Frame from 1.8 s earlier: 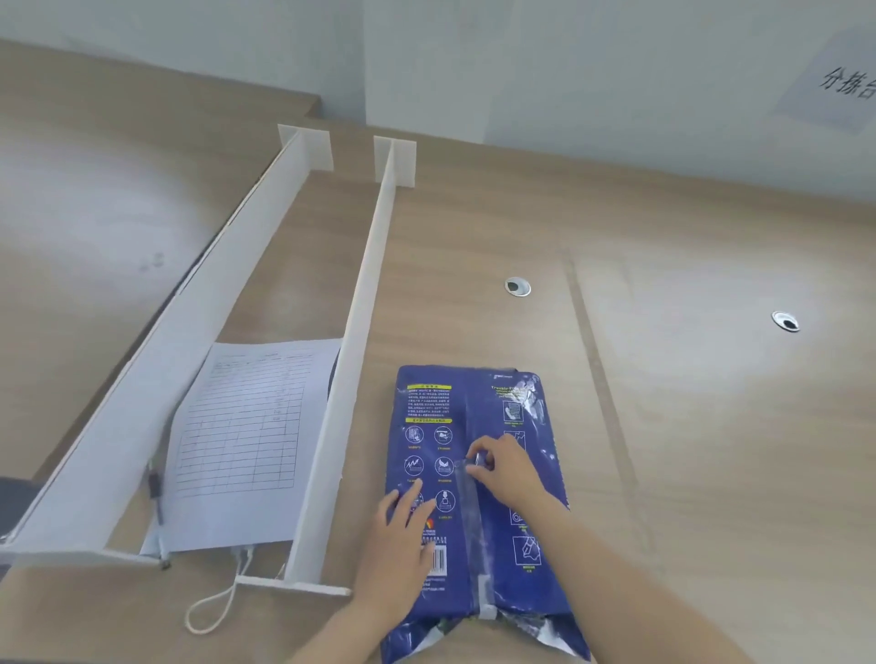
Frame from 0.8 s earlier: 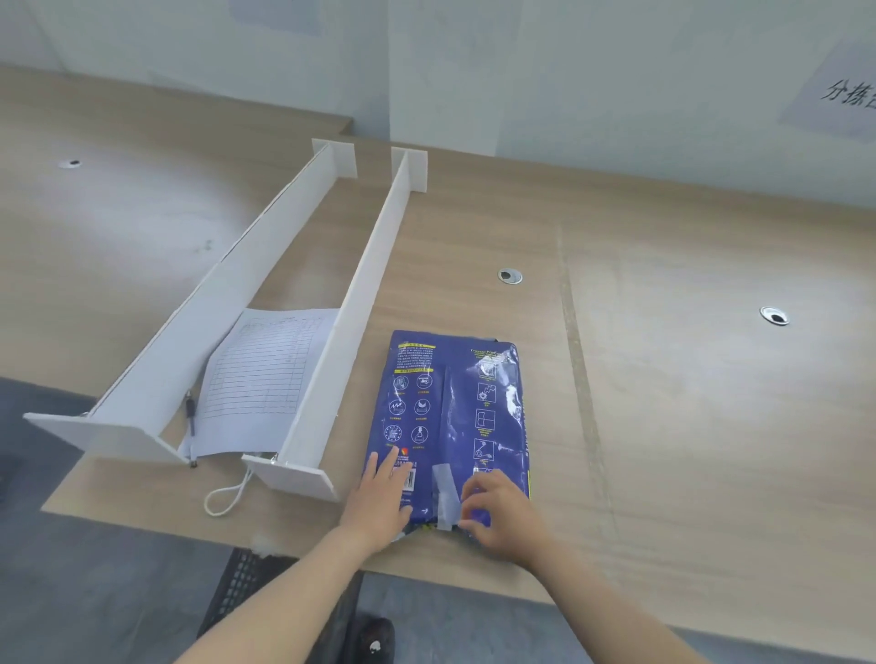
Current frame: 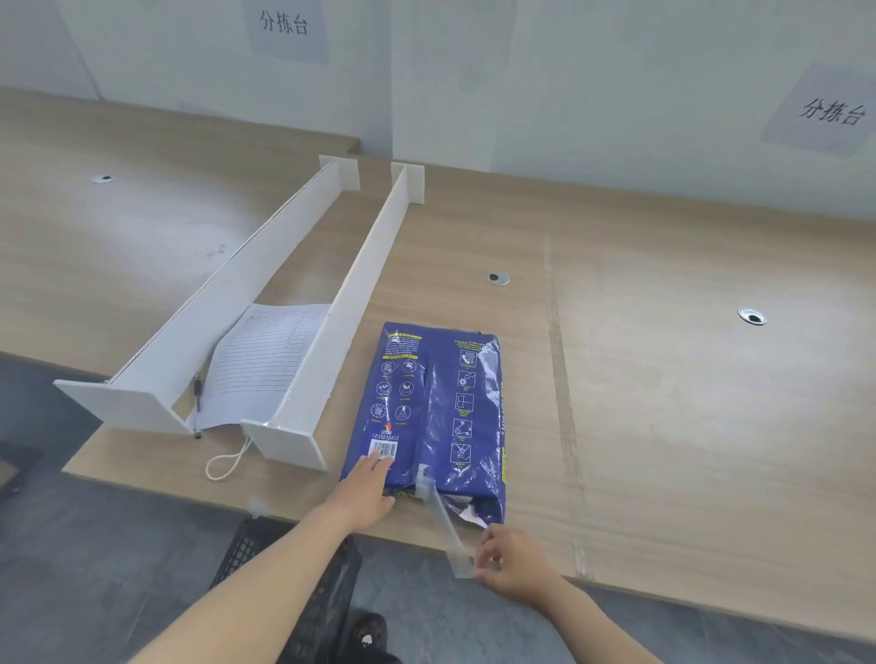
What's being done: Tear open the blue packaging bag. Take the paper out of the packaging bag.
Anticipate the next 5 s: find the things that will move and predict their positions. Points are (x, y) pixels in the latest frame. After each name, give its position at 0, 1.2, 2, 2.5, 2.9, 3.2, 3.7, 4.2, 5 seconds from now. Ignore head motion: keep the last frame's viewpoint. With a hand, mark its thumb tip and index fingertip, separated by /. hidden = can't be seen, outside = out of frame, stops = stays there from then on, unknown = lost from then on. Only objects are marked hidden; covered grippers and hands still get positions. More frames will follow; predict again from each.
clear tape strip: (446, 531) (421, 541) (421, 541) (421, 541) (421, 541) (421, 541) (421, 541) (421, 541) hidden
left hand: (392, 493)/(390, 451) (389, 487)/(404, 439) (359, 429)/(379, 397) (356, 422)/(363, 419) (363, 467)/(394, 434) (387, 490)/(406, 442) (394, 476)/(416, 429) (387, 482)/(407, 434) (370, 486)/(374, 476)
right hand: (473, 567)/(472, 570) (425, 494)/(422, 446) (489, 433)/(473, 406) (525, 441)/(517, 422) (486, 433)/(471, 411) (451, 456)/(434, 430) (446, 475)/(435, 435) (443, 473)/(435, 435) (423, 480)/(425, 435)

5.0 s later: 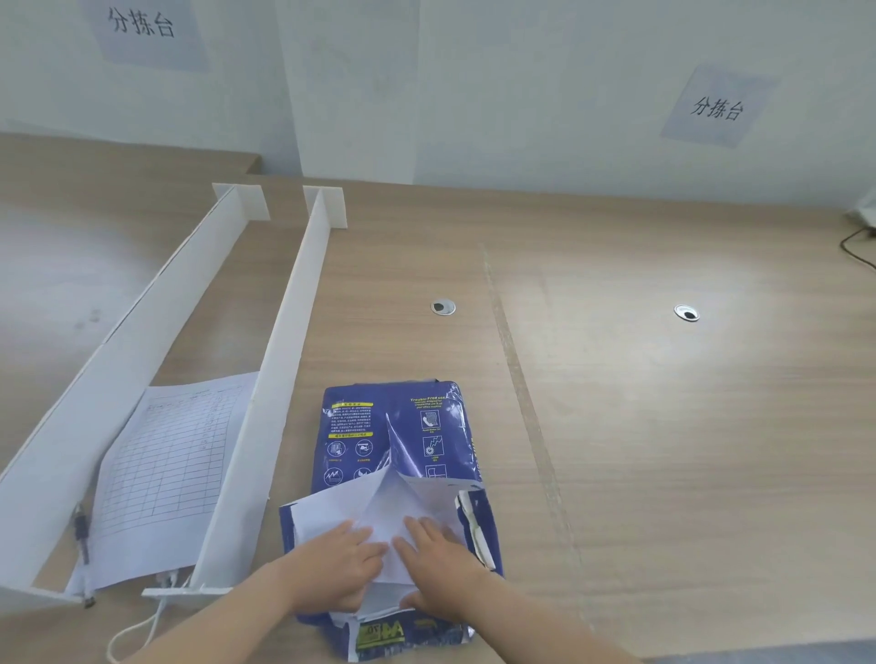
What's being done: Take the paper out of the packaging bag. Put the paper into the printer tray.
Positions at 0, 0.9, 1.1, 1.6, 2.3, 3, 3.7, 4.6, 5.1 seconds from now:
thin stack of blank white paper: (390, 537) (388, 518) (386, 516) (390, 501) (408, 398) (479, 429) outside outside outside
left hand: (342, 624)/(345, 604) (340, 487)/(336, 543) (348, 491)/(333, 567) (366, 494)/(381, 517) (366, 344)/(370, 356) (420, 395)/(421, 348) (837, 444)/(797, 393) outside outside
right hand: (406, 591)/(398, 527) (443, 540)/(418, 515) (445, 532)/(421, 517) (467, 469)/(429, 466) (532, 339)/(495, 347) (554, 400)/(557, 365) outside outside outside

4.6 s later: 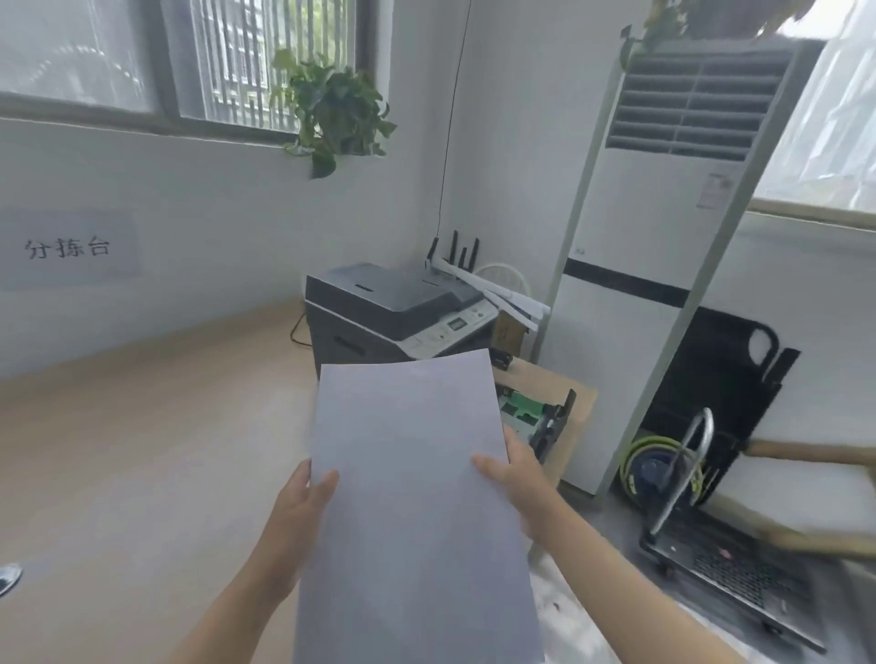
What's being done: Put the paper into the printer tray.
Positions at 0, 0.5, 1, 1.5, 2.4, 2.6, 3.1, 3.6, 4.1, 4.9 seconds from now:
thin stack of blank white paper: (413, 507) (383, 396) (402, 383) (412, 402) (393, 423) (389, 409) (405, 380) (498, 367) (536, 378) (514, 397)
left hand: (335, 472)/(349, 465) (323, 391)/(323, 385) (354, 405)/(354, 393) (365, 446)/(363, 426) (347, 473)/(346, 452) (343, 443)/(340, 435) (348, 405)/(357, 393) (453, 376)/(456, 362) (497, 396)/(497, 381) (483, 421)/(478, 414)
right hand: (466, 455)/(465, 429) (408, 368)/(403, 349) (409, 367)/(399, 354) (420, 390)/(410, 383) (414, 421)/(399, 410) (404, 402)/(396, 397) (416, 358)/(405, 355) (511, 366)/(505, 354) (542, 382)/(532, 372) (521, 392)/(506, 394)

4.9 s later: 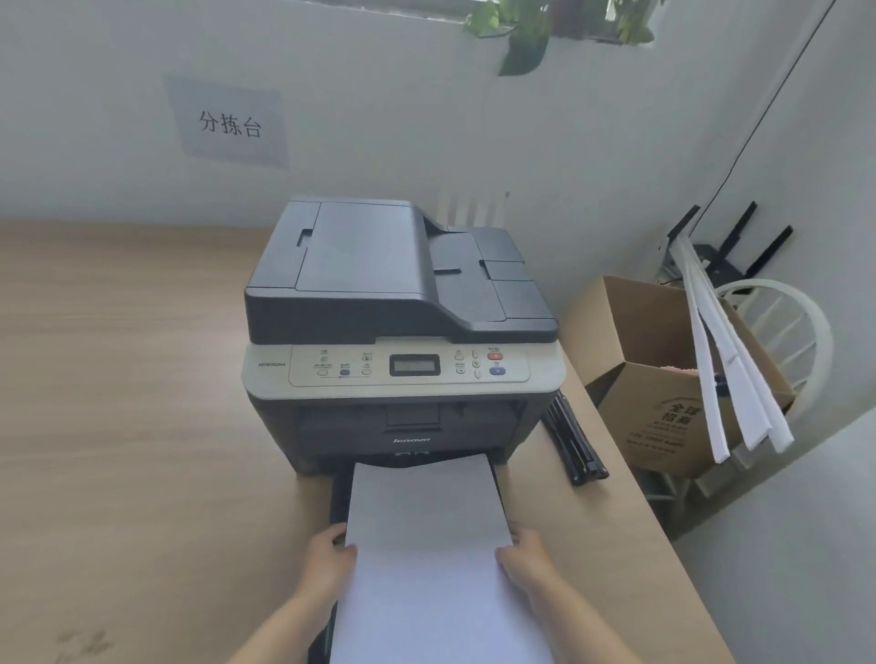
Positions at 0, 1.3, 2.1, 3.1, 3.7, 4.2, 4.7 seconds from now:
thin stack of blank white paper: (430, 568) (422, 549) (421, 545) (421, 545) (421, 545) (421, 545) hidden
black printer paper tray: (427, 575) (427, 575) (424, 587) (422, 586) (418, 535) (418, 511) (417, 478)
left hand: (348, 556)/(366, 535) (337, 566)/(353, 551) (330, 590)/(336, 591) outside (379, 610)/(401, 577) (316, 576)/(260, 486) (318, 495)/(287, 443)
right hand: (504, 561)/(482, 537) (493, 564)/(482, 531) (514, 561)/(511, 554) outside (477, 598)/(444, 572) (522, 557)/(542, 465) (500, 480)/(516, 427)

